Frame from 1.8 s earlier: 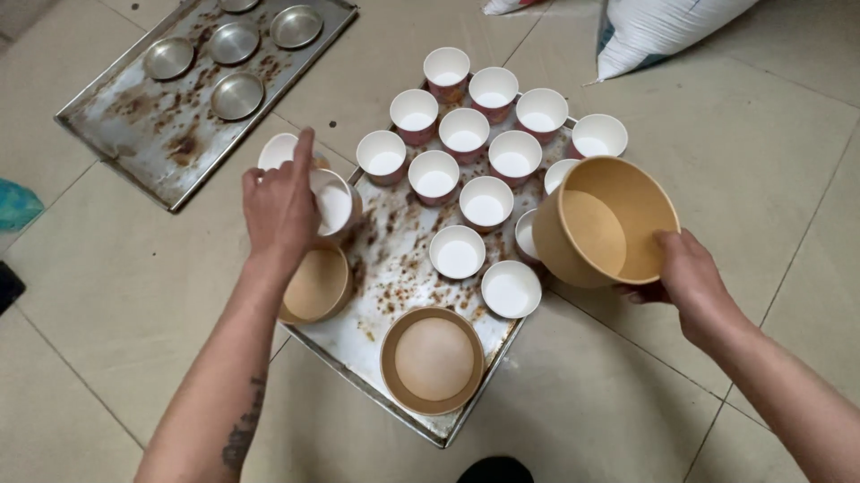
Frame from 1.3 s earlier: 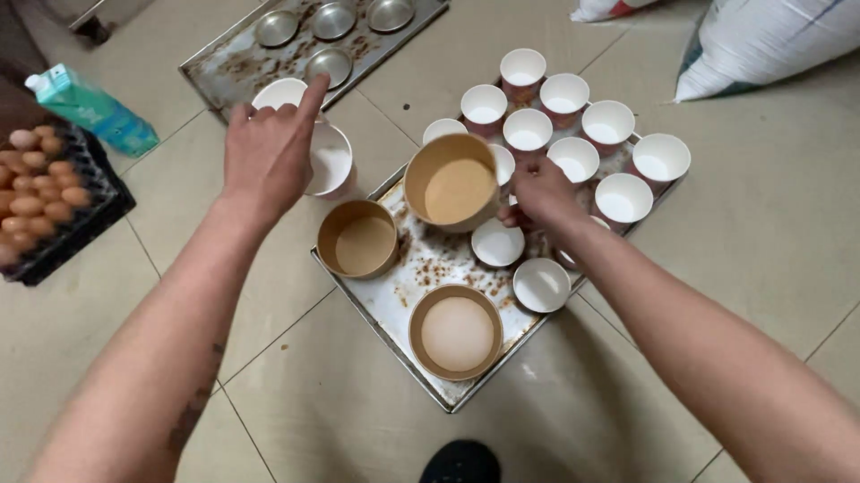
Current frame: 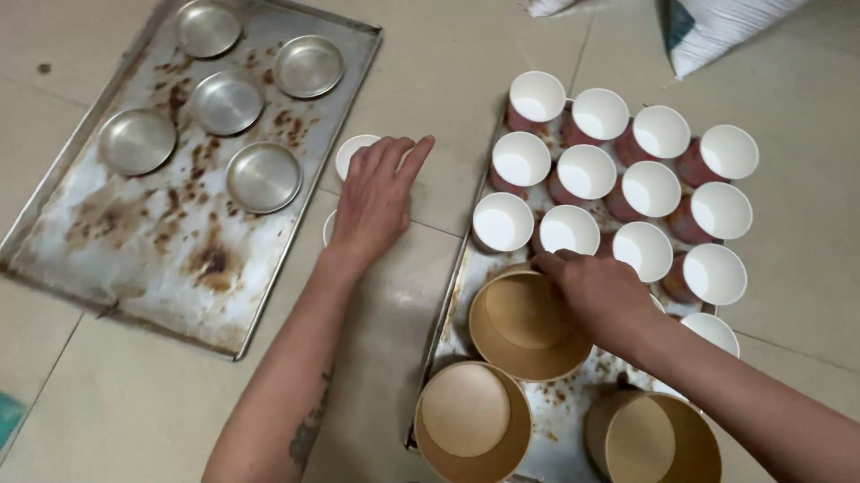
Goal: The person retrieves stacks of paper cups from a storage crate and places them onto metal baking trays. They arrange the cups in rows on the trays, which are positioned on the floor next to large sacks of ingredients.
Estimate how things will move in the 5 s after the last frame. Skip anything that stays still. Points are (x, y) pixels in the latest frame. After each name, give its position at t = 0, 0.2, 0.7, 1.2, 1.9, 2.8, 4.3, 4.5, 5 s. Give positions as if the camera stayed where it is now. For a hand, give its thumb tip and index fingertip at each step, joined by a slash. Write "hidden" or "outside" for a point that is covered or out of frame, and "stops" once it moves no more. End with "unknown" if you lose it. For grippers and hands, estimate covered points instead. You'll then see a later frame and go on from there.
brown paper bowl: (472, 420) (472, 420) (472, 420) (472, 420) (464, 407) (462, 380) stops
pink paper cup with white inside: (331, 229) (351, 233) stops
pink paper cup with white inside: (654, 305) (643, 308) (620, 314) (729, 310) (682, 430) (642, 246) (101, 200) (83, 202) (38, 207)
pink paper cup with white inside: (708, 338) (708, 338) hidden hidden (768, 459) (739, 309) (105, 222) (92, 228) (83, 232)
left hand: (404, 191)/(433, 144) (529, 267)/(525, 213) (508, 284)/(505, 279) (516, 305)/(513, 299) (435, 353)/(456, 348) (563, 254)/(539, 225) (60, 220)/(78, 228) (37, 212)/(31, 227) (299, 212)/(294, 200)
right hand: (570, 285)/(545, 268) (574, 302)/(562, 266) (641, 324)/(679, 307) (766, 330)/(782, 312) (714, 423)/(664, 399) (684, 253)/(670, 208) (141, 248)/(140, 250) (138, 259)/(121, 249) (344, 147)/(358, 129)

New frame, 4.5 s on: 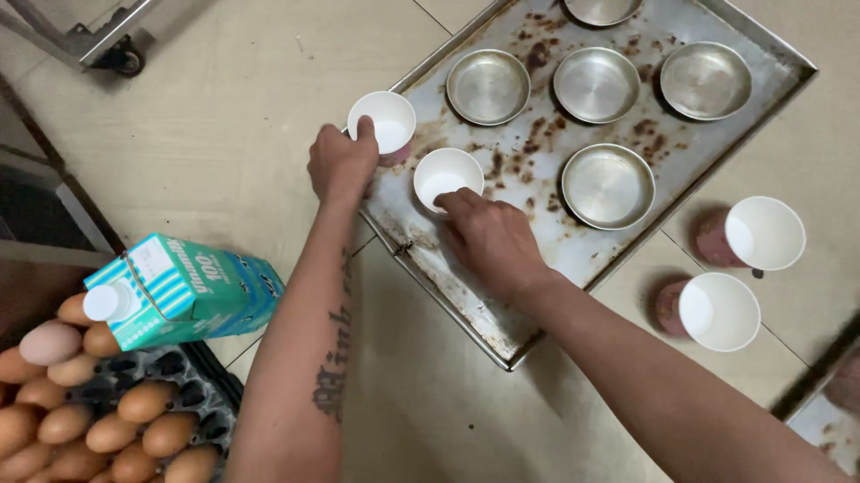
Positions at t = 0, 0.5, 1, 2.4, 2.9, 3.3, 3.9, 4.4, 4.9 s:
pink paper cup with white inside: (758, 233) (758, 233) (752, 222) (548, 285) (557, 296) stops
pink paper cup with white inside: (712, 311) (712, 311) (531, 245) (495, 218) (497, 225) (487, 221) (495, 221) (489, 231) (501, 238)
left hand: (359, 123)/(337, 131) (685, 276)/(647, 244) (501, 244)/(496, 245) (469, 217)/(463, 221) (459, 230)/(444, 228) (497, 263)/(492, 270) (468, 222)/(454, 234) (451, 229)/(455, 248) (446, 222)/(435, 232)
right hand: (454, 225)/(441, 207) (768, 223)/(793, 207) (767, 250)/(766, 242) (572, 291)/(572, 275) (597, 270)/(607, 253) (643, 292)/(646, 275) (671, 301)/(675, 284) (664, 298)/(669, 282) (680, 296)/(682, 280)

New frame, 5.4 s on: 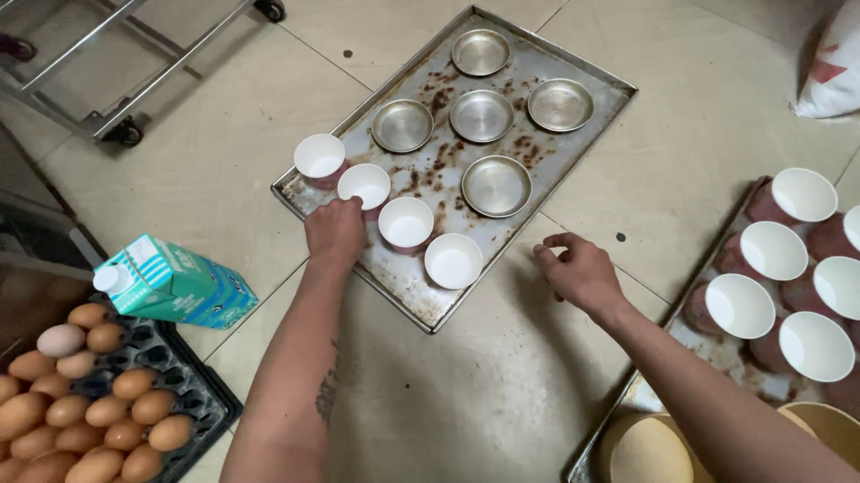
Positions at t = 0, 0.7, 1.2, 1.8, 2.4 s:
left hand: (355, 217)/(358, 211) (343, 217)/(351, 195) (449, 193)/(461, 161) (631, 327)/(619, 328) (635, 302)/(609, 271)
right hand: (539, 249)/(548, 246) (538, 251)/(547, 248) (716, 227)/(712, 224) outside outside

